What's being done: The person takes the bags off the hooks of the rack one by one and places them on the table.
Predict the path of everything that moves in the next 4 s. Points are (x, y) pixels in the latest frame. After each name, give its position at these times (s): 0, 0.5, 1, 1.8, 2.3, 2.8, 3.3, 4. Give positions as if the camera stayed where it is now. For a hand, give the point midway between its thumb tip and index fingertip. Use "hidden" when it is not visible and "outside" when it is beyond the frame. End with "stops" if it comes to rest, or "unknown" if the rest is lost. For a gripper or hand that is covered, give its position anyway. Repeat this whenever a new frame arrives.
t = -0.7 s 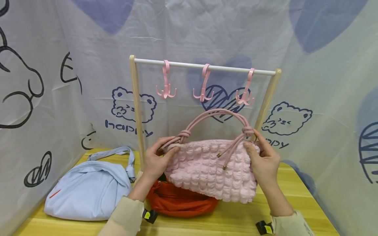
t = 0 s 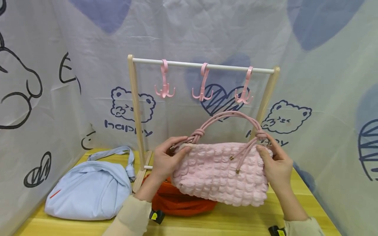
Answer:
pink quilted handbag: (223, 171) (237, 174) (253, 179) (278, 189) (290, 198) (295, 208) (289, 210) (286, 211)
left hand: (187, 143) (203, 145) (220, 151) (246, 164) (257, 173) (259, 180) (252, 182) (248, 178)
right hand: (257, 139) (272, 141) (286, 145) (297, 147) (303, 154) (304, 164) (295, 168) (293, 172)

